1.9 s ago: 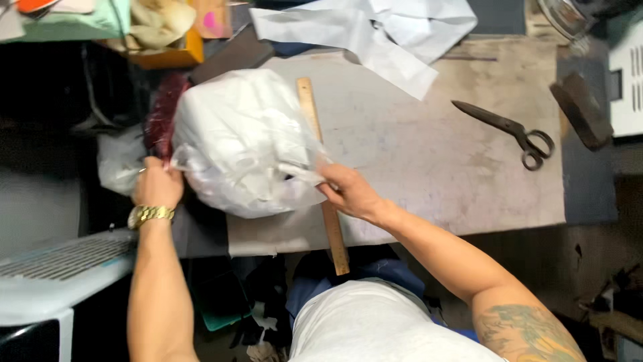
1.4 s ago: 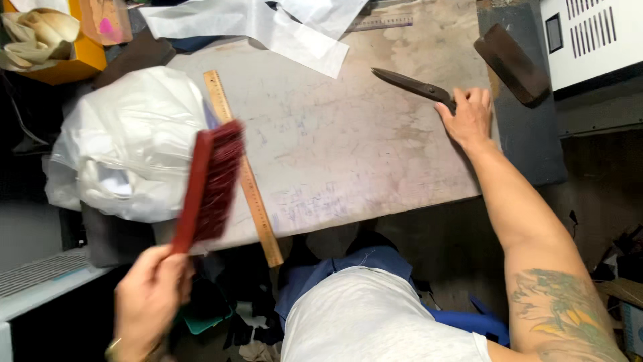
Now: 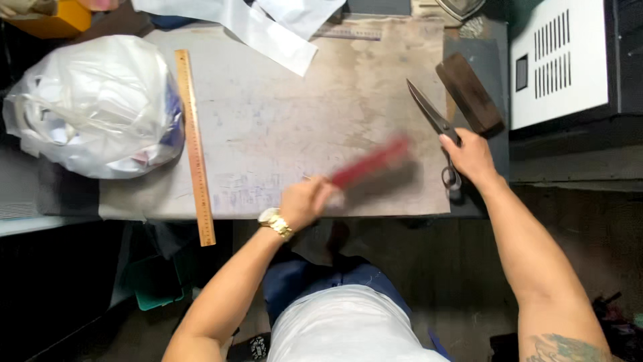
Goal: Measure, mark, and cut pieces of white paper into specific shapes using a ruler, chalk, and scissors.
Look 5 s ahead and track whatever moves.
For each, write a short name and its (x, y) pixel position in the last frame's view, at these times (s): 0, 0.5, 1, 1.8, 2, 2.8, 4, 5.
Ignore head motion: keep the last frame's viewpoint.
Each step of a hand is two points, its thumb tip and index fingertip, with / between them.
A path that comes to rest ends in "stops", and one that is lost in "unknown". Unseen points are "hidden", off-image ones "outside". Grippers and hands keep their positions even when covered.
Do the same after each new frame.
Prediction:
white plastic bag of scraps: (97, 108) (97, 108) (90, 104) (115, 118) (127, 121) (134, 125) (135, 110) (105, 113)
red hand brush: (364, 166) (143, 44) stops
left hand: (335, 196)/(329, 193) (93, 267)/(109, 266) (48, 161)/(60, 152) (58, 168)/(65, 158) (82, 177)/(80, 157) (147, 194)/(149, 187) (112, 203)/(112, 202) (94, 192)/(68, 182)
right hand: (441, 137)/(448, 139) (317, 133)/(319, 124) (101, 185)/(111, 191) (93, 101)/(73, 53) (106, 123)/(76, 85) (118, 179)/(134, 180) (125, 52)/(127, 50) (114, 97)/(99, 56)

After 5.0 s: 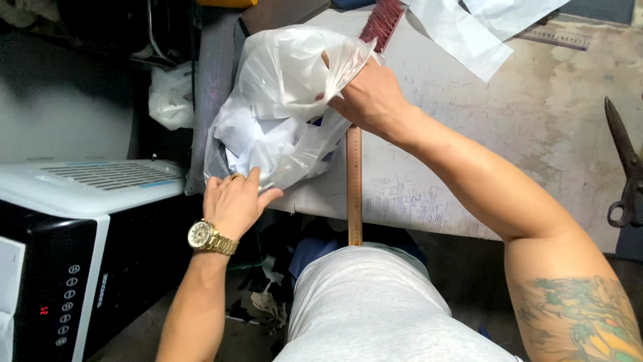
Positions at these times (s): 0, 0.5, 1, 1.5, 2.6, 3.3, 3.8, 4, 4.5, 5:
white plastic bag of scraps: (284, 106) (275, 114) (265, 134) (97, 112) (170, 122) (167, 133) stops
red hand brush: (380, 26) (380, 26) (380, 26) (380, 26) (380, 26) (380, 26) (380, 26) (425, 61) (320, 35) (320, 35)
wooden ruler: (354, 146) (354, 146) (354, 146) (352, 142) (309, 137) (293, 124) (246, 139) (246, 133) stops
long white paper strip: (472, 28) (472, 28) (472, 28) (472, 28) (472, 28) (472, 28) (472, 28) outside (455, 3) outside
left hand: (282, 193)/(254, 178) (272, 203)/(277, 197) (231, 126)/(231, 133) outside (192, 130)/(190, 129) (288, 148)/(290, 128) (271, 147)/(270, 135) (383, 121)/(371, 93) (384, 46)/(385, 33) outside
right hand: (321, 98)/(322, 54) (286, 81)/(296, 67) (262, 117)/(256, 90) (327, 136)/(331, 117) (296, 151)/(304, 142) (250, 256)/(236, 243) (441, 110)/(432, 99) (502, 50)/(508, 47) (501, 34)/(499, 43) (545, 38)/(549, 48)

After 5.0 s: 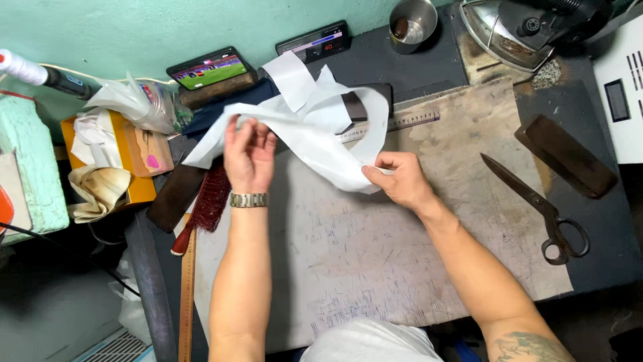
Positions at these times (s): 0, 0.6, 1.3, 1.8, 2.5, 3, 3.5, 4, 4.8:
long white paper strip: (311, 141) (360, 256) (438, 274) (316, 238) (293, 273) (309, 267) (382, 259) (388, 260) (339, 271)
left hand: (247, 124)/(239, 113) (279, 228)/(285, 211) (299, 244)/(303, 235) (200, 282)/(207, 290) (190, 301)/(190, 306) (216, 298)/(214, 287) (318, 262)/(313, 262) (316, 294)/(310, 281) (254, 289)/(250, 274)
right hand: (363, 172)/(370, 178) (476, 276)/(468, 275) (618, 322)/(616, 297) (476, 205)/(481, 194) (467, 244)/(472, 226) (476, 206)/(481, 195) (332, 253)/(327, 240) (483, 210)/(497, 200) (451, 236)/(467, 219)

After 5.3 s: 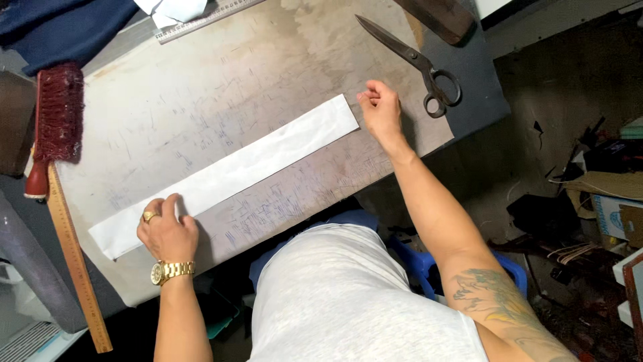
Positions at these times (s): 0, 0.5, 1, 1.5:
left hand: (175, 220)/(166, 202) (269, 181)/(274, 166) (301, 144)/(308, 127) (294, 154)/(293, 139)
right hand: (359, 96)/(367, 84) (333, 121)/(329, 118) (347, 115)/(339, 112) (323, 122)/(317, 119)

